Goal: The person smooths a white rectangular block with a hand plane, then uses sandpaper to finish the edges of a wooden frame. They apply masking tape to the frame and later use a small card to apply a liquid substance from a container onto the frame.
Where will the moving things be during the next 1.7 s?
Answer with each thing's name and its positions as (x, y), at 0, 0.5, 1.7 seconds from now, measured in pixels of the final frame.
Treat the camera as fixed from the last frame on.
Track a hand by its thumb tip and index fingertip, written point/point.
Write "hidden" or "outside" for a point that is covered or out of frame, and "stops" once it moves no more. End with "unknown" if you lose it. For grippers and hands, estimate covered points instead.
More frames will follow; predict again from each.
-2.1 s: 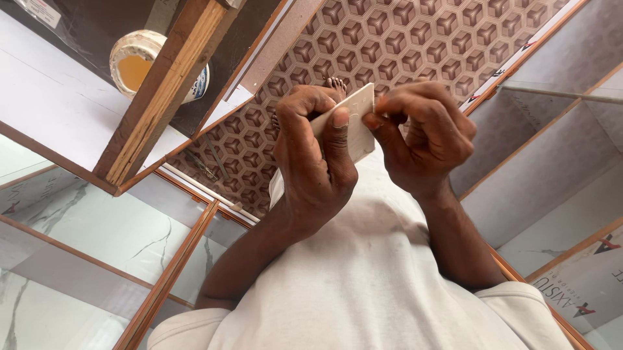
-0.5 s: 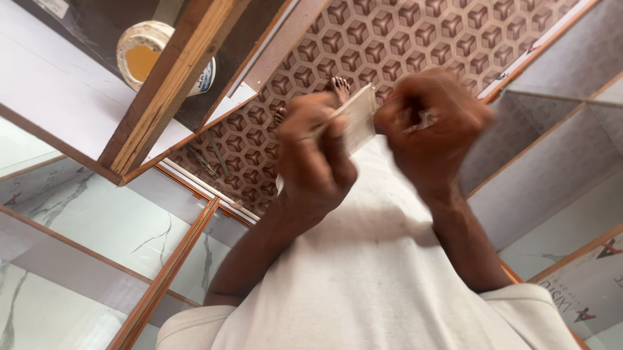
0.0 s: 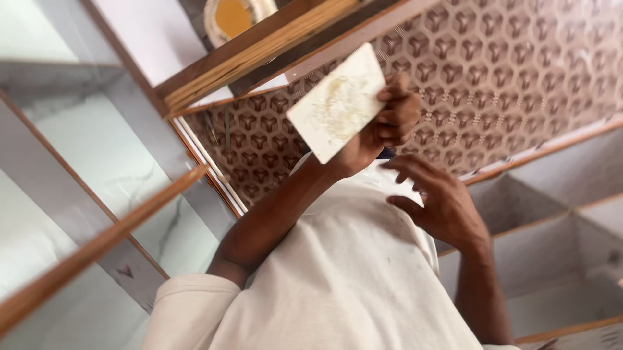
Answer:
small white rectangular card: (337, 102) (389, 126) (394, 106)
white glue container with blue label: (239, 19) (239, 19) (229, 147)
left hand: (370, 75)/(381, 99) (335, 108)/(344, 83) (241, 160)/(242, 154)
right hand: (404, 187)/(405, 168) (390, 115)/(382, 97) (402, 108)/(398, 97)

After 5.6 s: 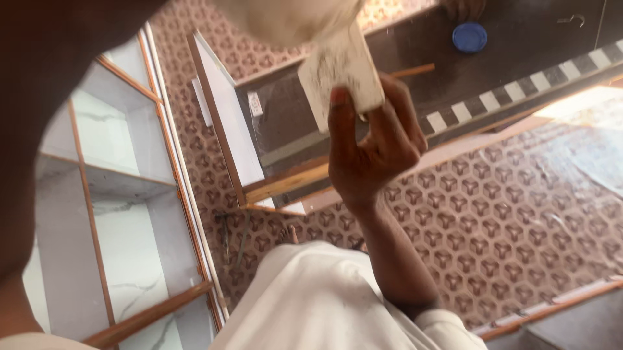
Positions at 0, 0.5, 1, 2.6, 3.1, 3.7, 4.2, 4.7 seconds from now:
small white rectangular card: (340, 78) (333, 76) (305, 123) (296, 151) (318, 146) (456, 210) (374, 172) (349, 153)
white glue container with blue label: hidden hidden (244, 39) hidden (302, 77) (310, 84) (300, 105) hidden
right hand: (341, 86)/(346, 74) (331, 89)/(336, 74) (315, 134)/(320, 120) (289, 156)/(294, 139) (326, 142)/(317, 130) (459, 223)/(469, 210) (366, 186)/(356, 171) (350, 171)/(346, 156)

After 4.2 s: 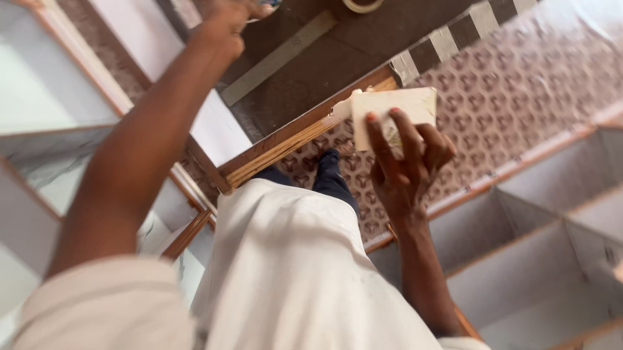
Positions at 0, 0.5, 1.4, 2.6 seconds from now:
small white rectangular card: (393, 118) (363, 104) (384, 76) (352, 140)
left hand: outside (205, 39)/(187, 22) (175, 28)/(172, 12) (175, 25)/(174, 8)
right hand: (383, 136)/(371, 121) (368, 130)/(360, 111) (391, 99)/(391, 84) (342, 156)/(337, 133)

